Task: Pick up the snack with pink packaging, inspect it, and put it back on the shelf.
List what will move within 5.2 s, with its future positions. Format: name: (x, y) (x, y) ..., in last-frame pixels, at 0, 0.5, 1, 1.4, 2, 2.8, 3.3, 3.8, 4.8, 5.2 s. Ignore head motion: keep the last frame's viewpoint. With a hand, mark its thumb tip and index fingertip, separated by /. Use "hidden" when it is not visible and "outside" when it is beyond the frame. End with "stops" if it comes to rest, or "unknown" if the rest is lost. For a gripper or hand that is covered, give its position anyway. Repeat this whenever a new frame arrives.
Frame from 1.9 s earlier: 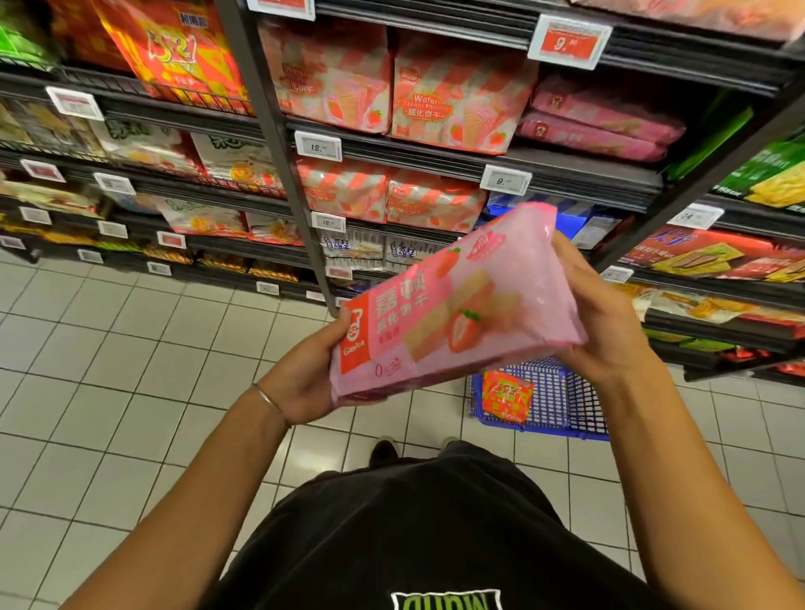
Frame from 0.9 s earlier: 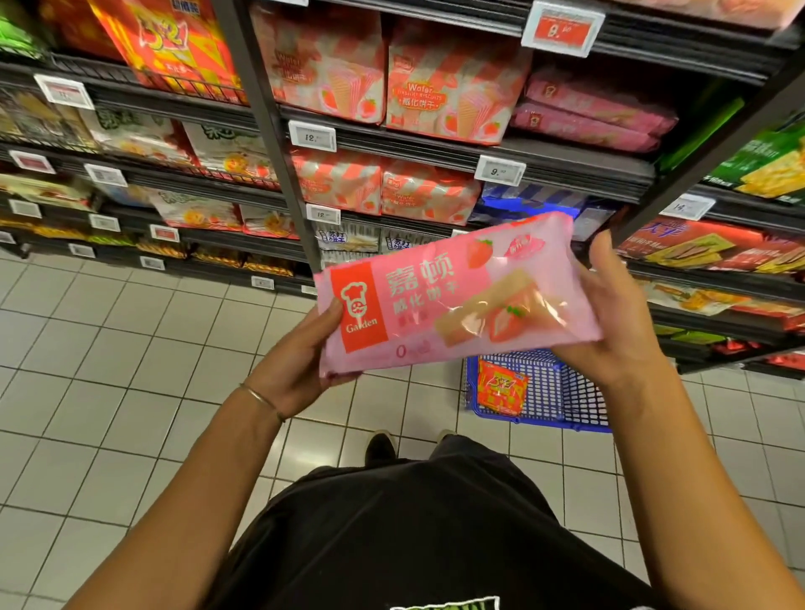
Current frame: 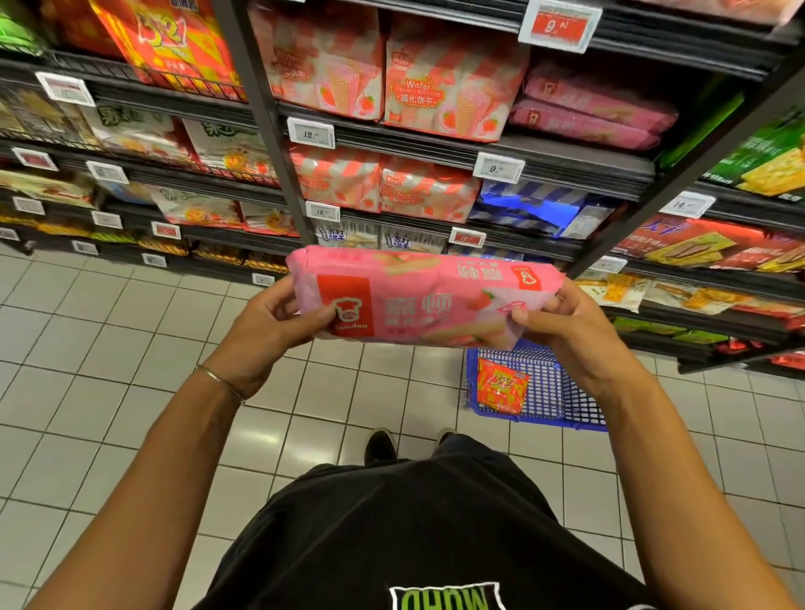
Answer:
pink Garden wafer pack: (424, 297) (425, 298) (413, 311) (409, 291) (412, 296) (457, 312) (431, 273) (454, 281) (592, 130) (613, 114)
left hand: (337, 308)/(332, 280) (366, 302)/(377, 270) (351, 274)/(358, 247) (298, 245)/(346, 266) (325, 259)/(352, 266) (358, 303)/(383, 314) (348, 313)/(390, 336) (343, 265)/(379, 288) (537, 130)/(550, 96) (564, 119)/(540, 100)
right hand: (513, 318)/(516, 280) (496, 301)/(475, 328) (479, 323)/(464, 348) (498, 324)/(465, 355) (509, 312)/(478, 328) (561, 257)/(513, 261) (566, 216)/(520, 226) (575, 212)/(521, 218) (640, 148)/(649, 135) (669, 118)/(692, 113)

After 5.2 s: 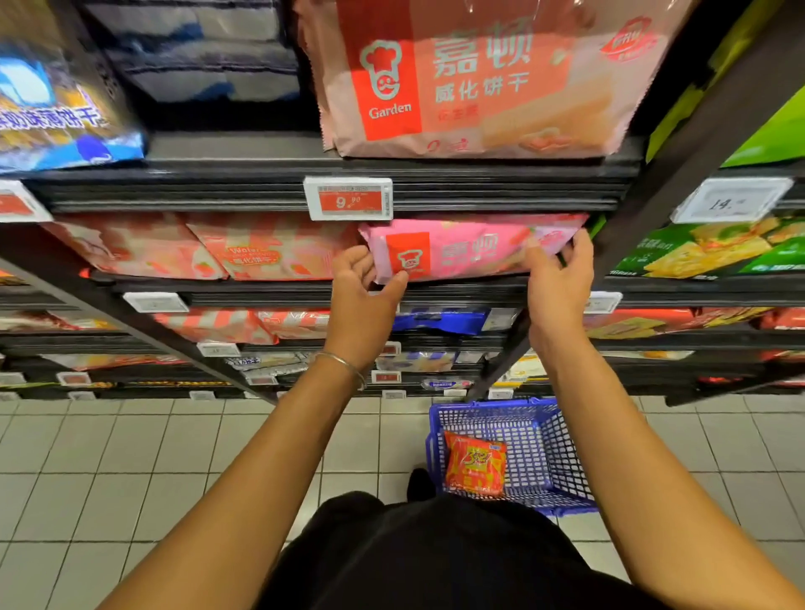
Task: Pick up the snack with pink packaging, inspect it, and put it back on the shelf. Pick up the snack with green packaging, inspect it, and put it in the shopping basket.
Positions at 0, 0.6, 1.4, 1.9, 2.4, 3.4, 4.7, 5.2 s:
green Pacific cracker pack: (686, 248) (686, 248) (686, 248) (686, 248) (686, 248) (674, 268) (693, 501) outside
left hand: (402, 278)/(376, 254) (413, 280)/(398, 262) (386, 278)/(373, 262) (497, 333)/(482, 321) (638, 327)/(644, 329) (666, 325)/(668, 332) (570, 518)/(623, 524) outside
right hand: (529, 245)/(560, 228) (521, 266)/(556, 239) (541, 307)/(553, 298) (675, 308)/(691, 287) (760, 257)/outside (746, 306)/(761, 265) outside/(802, 434) outside

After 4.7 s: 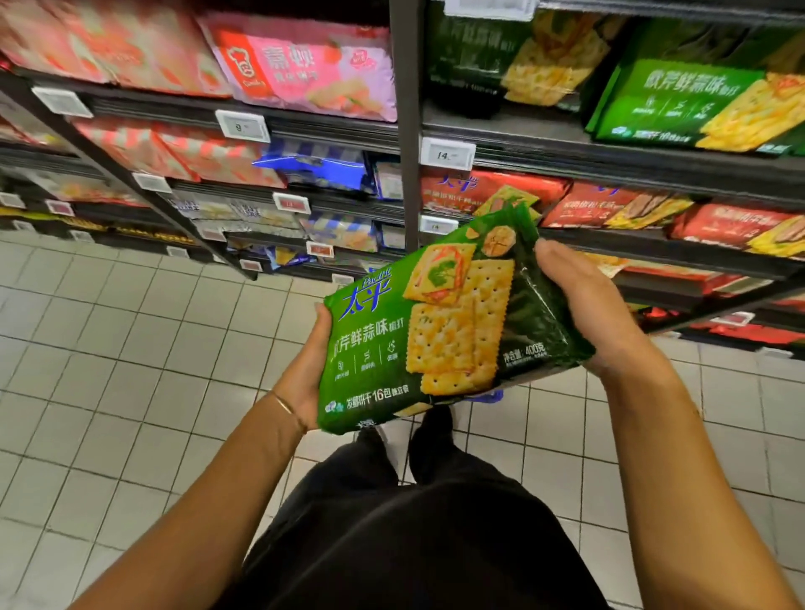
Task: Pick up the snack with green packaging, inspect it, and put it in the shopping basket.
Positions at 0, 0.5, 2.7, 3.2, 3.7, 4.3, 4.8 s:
green Pacific cracker pack: (447, 317) (392, 397) (460, 443) (464, 458) (469, 477) (408, 453) (465, 476)
left hand: (325, 304)/(384, 328) (247, 351)/(315, 373) unknown
right hand: (532, 239)/(510, 241) (521, 370)/(499, 349) (731, 442)/(610, 420) unknown

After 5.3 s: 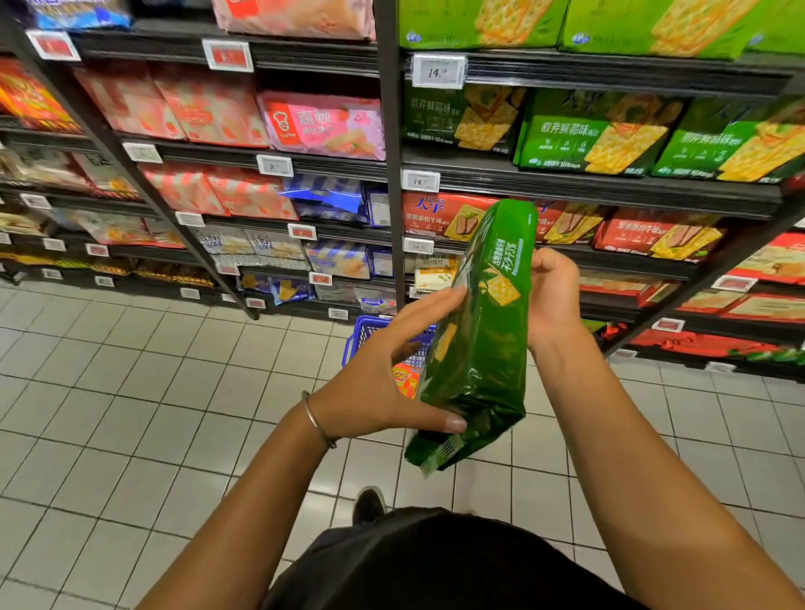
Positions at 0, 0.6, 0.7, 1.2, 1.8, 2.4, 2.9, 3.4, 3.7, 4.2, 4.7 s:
green Pacific cracker pack: (478, 330) (427, 316) (408, 304) (433, 252) (492, 294) (469, 232) (467, 203) (495, 161) (493, 151) (480, 145) (464, 134)
left hand: (461, 420)/(459, 300) (370, 323)/(399, 294) (327, 285)/(358, 274) (360, 279)/(413, 297) (412, 284)/(462, 289) (407, 210)/(429, 226) (366, 160)/(430, 178) (442, 169)/(447, 180) (445, 158)/(452, 162) (442, 137)/(442, 158) (452, 124)/(441, 155)
right hand: (516, 260)/(508, 255) (515, 233)/(494, 242) (531, 227)/(498, 241) (533, 239)/(500, 252) (588, 261)/(562, 271) (555, 192)/(526, 205) (536, 205)/(523, 205) (544, 142)/(563, 133) (536, 134)/(548, 114) (529, 122)/(535, 126) (512, 120)/(515, 136)

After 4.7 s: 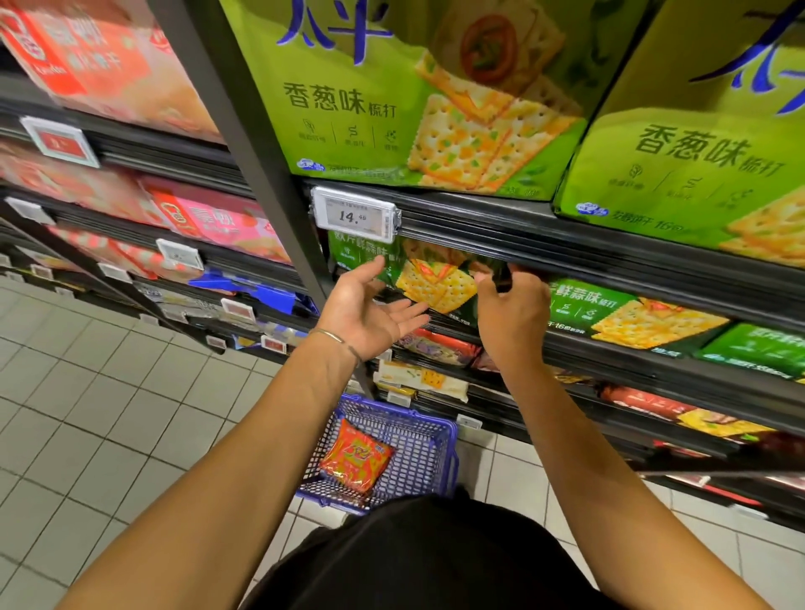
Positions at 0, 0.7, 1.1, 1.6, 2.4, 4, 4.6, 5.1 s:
green Pacific cracker pack: (629, 317) (629, 317) (621, 319) (621, 319) (649, 340) outside outside outside
left hand: (393, 263)/(389, 282) (427, 302)/(428, 301) (510, 300)/(514, 289) (528, 301)/(506, 281) (525, 311)/(508, 287) outside outside unknown
right hand: (482, 271)/(487, 290) (632, 333)/(671, 318) (678, 315)/(731, 307) (706, 328)/(743, 329) (698, 365)/(724, 341) outside outside unknown

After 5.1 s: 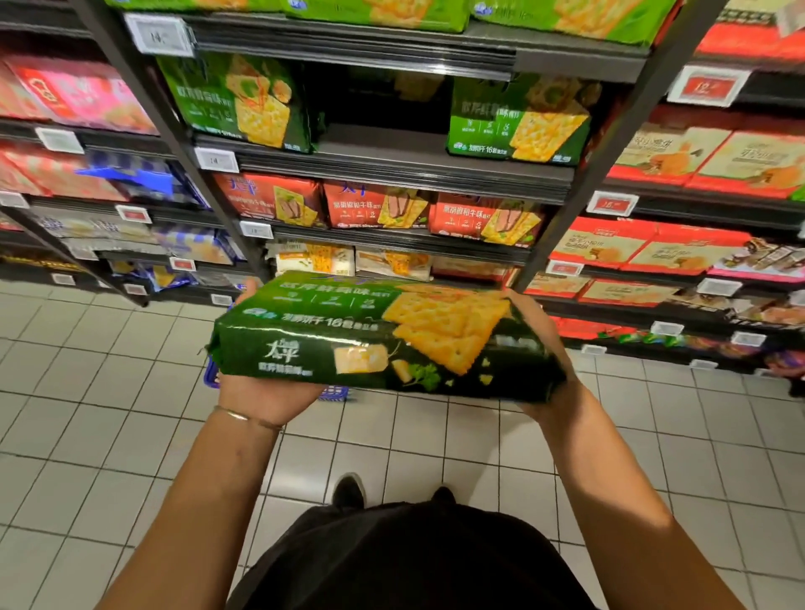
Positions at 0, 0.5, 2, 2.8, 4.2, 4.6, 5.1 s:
green Pacific cracker pack: (404, 311) (373, 304) (423, 281) (402, 301) hidden hidden hidden

